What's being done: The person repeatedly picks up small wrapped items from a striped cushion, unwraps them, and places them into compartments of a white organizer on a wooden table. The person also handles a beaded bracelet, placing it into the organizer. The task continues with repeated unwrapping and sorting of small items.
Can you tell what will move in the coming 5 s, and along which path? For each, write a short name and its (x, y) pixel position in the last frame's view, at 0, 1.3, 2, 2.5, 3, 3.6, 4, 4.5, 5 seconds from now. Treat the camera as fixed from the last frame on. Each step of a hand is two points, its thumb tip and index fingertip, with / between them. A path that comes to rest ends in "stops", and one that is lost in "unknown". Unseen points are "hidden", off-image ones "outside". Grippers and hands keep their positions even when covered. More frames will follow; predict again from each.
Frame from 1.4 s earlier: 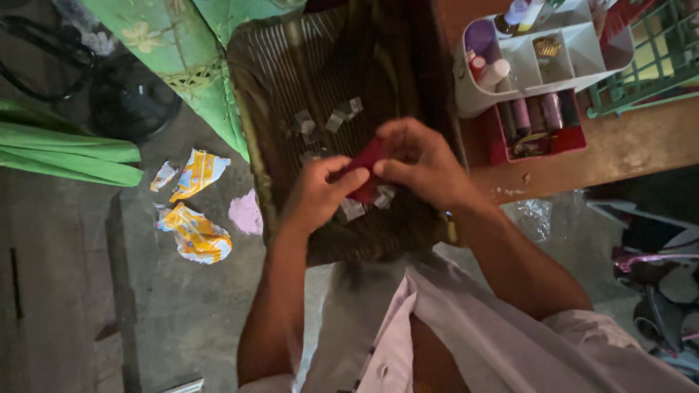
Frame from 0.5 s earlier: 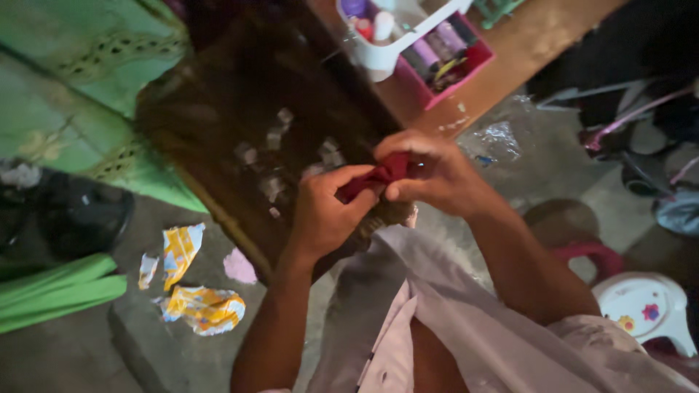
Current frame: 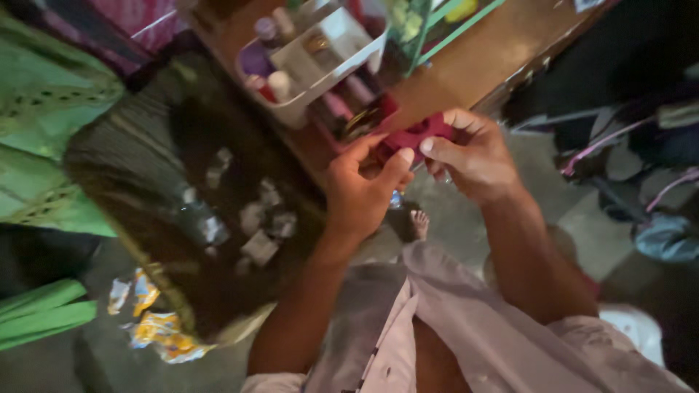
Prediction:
dark red fabric piece: (415, 139) hidden (484, 14) (484, 14) hidden hidden hidden hidden hidden
flat rectangular clear packet: (259, 248) (259, 248) (259, 248) (259, 248) (259, 248) (244, 244) (230, 241) (289, 185) (356, 121)
left hand: (406, 152)/(400, 143) (493, 46)/(487, 10) (481, 64)/(481, 43) (345, 206)/(341, 201) (196, 255)/(191, 243) (235, 251)/(238, 244) (213, 243)/(214, 224) (278, 184)/(282, 173) (352, 131)/(343, 115)
right hand: (427, 142)/(430, 134) (494, 10)/outside (486, 37)/(480, 27) (357, 191)/(343, 186) (241, 241)/(230, 230) (246, 269)/(241, 247) (243, 246)/(239, 232) (300, 193)/(291, 171) (380, 117)/(372, 103)

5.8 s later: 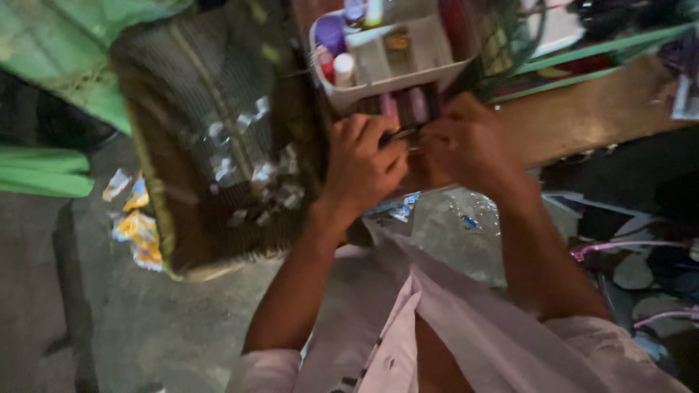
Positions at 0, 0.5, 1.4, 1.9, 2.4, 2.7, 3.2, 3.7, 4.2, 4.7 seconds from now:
bunch of tiny clear plastic bags: (263, 174) (262, 177) (261, 184) (273, 172) (290, 170) (273, 168) (273, 168) (311, 168) (409, 135) (437, 95)
left hand: (403, 157)/(399, 152) (215, 166)/(214, 159) (247, 199)/(245, 188) (265, 177)/(271, 170) (271, 176)/(274, 178) (265, 178)/(256, 164) (258, 176)/(264, 153) (292, 157)/(299, 138) (399, 138)/(402, 107) (418, 113)/(423, 72)
right hand: (431, 141)/(427, 131) (284, 199)/(276, 193) (258, 190)/(258, 192) (278, 169)/(279, 163) (286, 169)/(286, 166) (277, 162)/(277, 156) (275, 164)/(278, 145) (322, 171)/(323, 159) (416, 146)/(415, 138) (449, 98)/(461, 86)

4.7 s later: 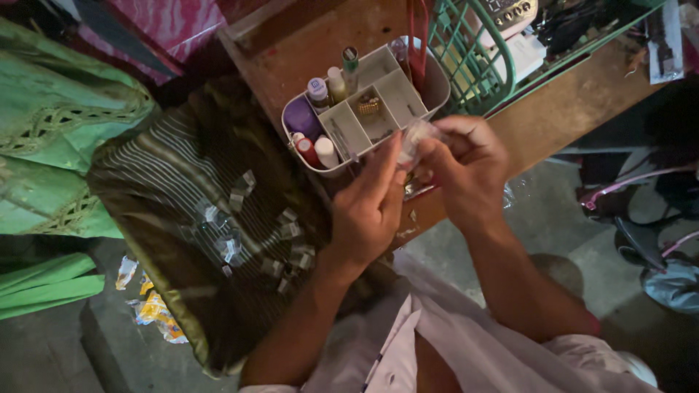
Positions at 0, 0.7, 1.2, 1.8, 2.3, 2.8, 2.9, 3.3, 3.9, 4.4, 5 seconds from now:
bunch of tiny clear plastic bags: (415, 141) (410, 101) (407, 95) (414, 101) (424, 94) (431, 91) (429, 89) (416, 92) (402, 96) (406, 85) (405, 96)
left hand: (400, 171)/(395, 137) (409, 147)/(396, 116) (410, 108)/(402, 73) (400, 101)/(397, 79) (403, 92)/(401, 77) (404, 88)/(391, 61) (401, 91)/(387, 65) (391, 92)/(386, 77) (399, 98)/(402, 82) (390, 105)/(387, 80) (388, 110)/(407, 57)
right hand: (428, 143)/(436, 127) (426, 108)/(435, 92) (430, 101)/(435, 98) (440, 107)/(448, 106) (448, 113)/(467, 101) (453, 113)/(460, 112) (455, 116)/(461, 115) (449, 116)/(450, 115) (432, 110)/(434, 108) (431, 97)/(439, 98) (425, 100)/(425, 89)

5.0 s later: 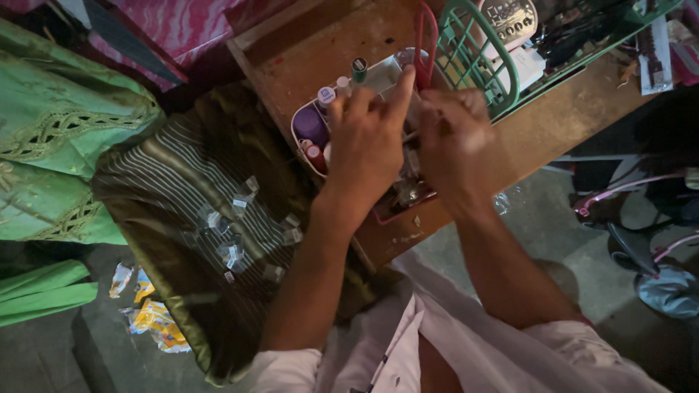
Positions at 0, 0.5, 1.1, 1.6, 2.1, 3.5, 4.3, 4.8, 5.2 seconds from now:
left hand: (392, 119)/(411, 68) (408, 137)/(424, 102) (411, 165)/(416, 141) (396, 170)/(400, 158) (399, 135)/(396, 119) (413, 175)/(420, 176) (413, 164)/(413, 152) (279, 212)/(274, 206) (271, 249)/(275, 243)
right hand: (429, 108)/(428, 97) (431, 161)/(445, 144) (419, 170)/(420, 139) (439, 153)/(436, 148) (420, 103)/(426, 107) (443, 180)/(433, 175) (433, 179)/(428, 148) (373, 217)/(366, 200) (280, 260)/(274, 255)

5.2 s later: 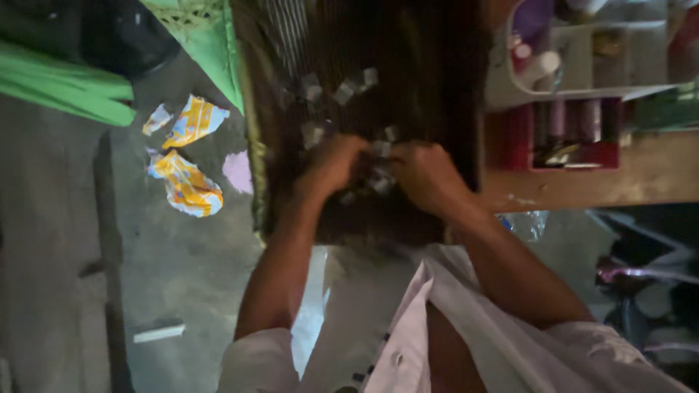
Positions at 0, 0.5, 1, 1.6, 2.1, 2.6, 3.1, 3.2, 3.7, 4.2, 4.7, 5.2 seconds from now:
small clear plastic packets: (382, 147) (382, 147) (374, 165) (357, 141) (364, 151) (382, 152) (407, 160) (421, 158) (517, 152) (670, 161) outside outside
left hand: (364, 156)/(368, 154) (385, 177)/(390, 168) (366, 163)/(369, 160) (371, 139)/(374, 138) (372, 145)/(379, 130) (365, 152)/(378, 141) (389, 155)/(396, 160) (405, 157)/(405, 152) (473, 146)/(480, 154) (546, 162)/(542, 168) (655, 146)/(643, 145) (646, 109)/(638, 110)
right hand: (393, 164)/(387, 157) (413, 178)/(412, 172) (395, 177)/(395, 175) (387, 140)/(385, 140) (394, 153)/(404, 129) (407, 148)/(409, 147) (423, 158)/(423, 151) (439, 159)/(439, 150) (489, 168)/(488, 157) (572, 175)/(575, 161) (672, 152)/(659, 145) (638, 126)/(634, 107)

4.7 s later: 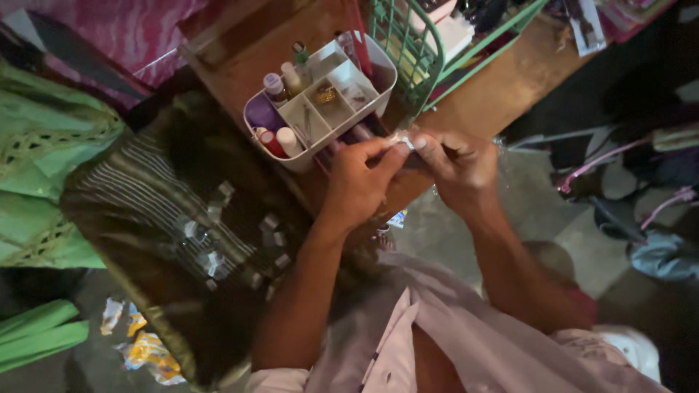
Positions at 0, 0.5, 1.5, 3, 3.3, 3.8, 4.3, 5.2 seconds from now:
small clear plastic packets: (404, 141) (373, 123) (351, 82) hidden hidden hidden hidden hidden
small clear zip bag: (212, 263) (212, 263) (212, 263) hidden hidden hidden (244, 254) (362, 206)
tiny clear bag with dark contents: hidden hidden hidden hidden hidden hidden (260, 208) (374, 151)
left hand: (402, 149)/(404, 145) (377, 129)/(382, 124) (340, 112)/(328, 100) (183, 242)/(189, 241) (228, 238)/(229, 242) (215, 247)/(211, 237) (240, 242)/(241, 218) (347, 191)/(348, 161)
right hand: (421, 143)/(412, 141) (394, 133)/(384, 120) (367, 79)/(370, 70) (231, 257)/(221, 255) (226, 246)/(221, 241) (238, 245)/(235, 236) (264, 217)/(266, 212) (380, 161)/(376, 151)

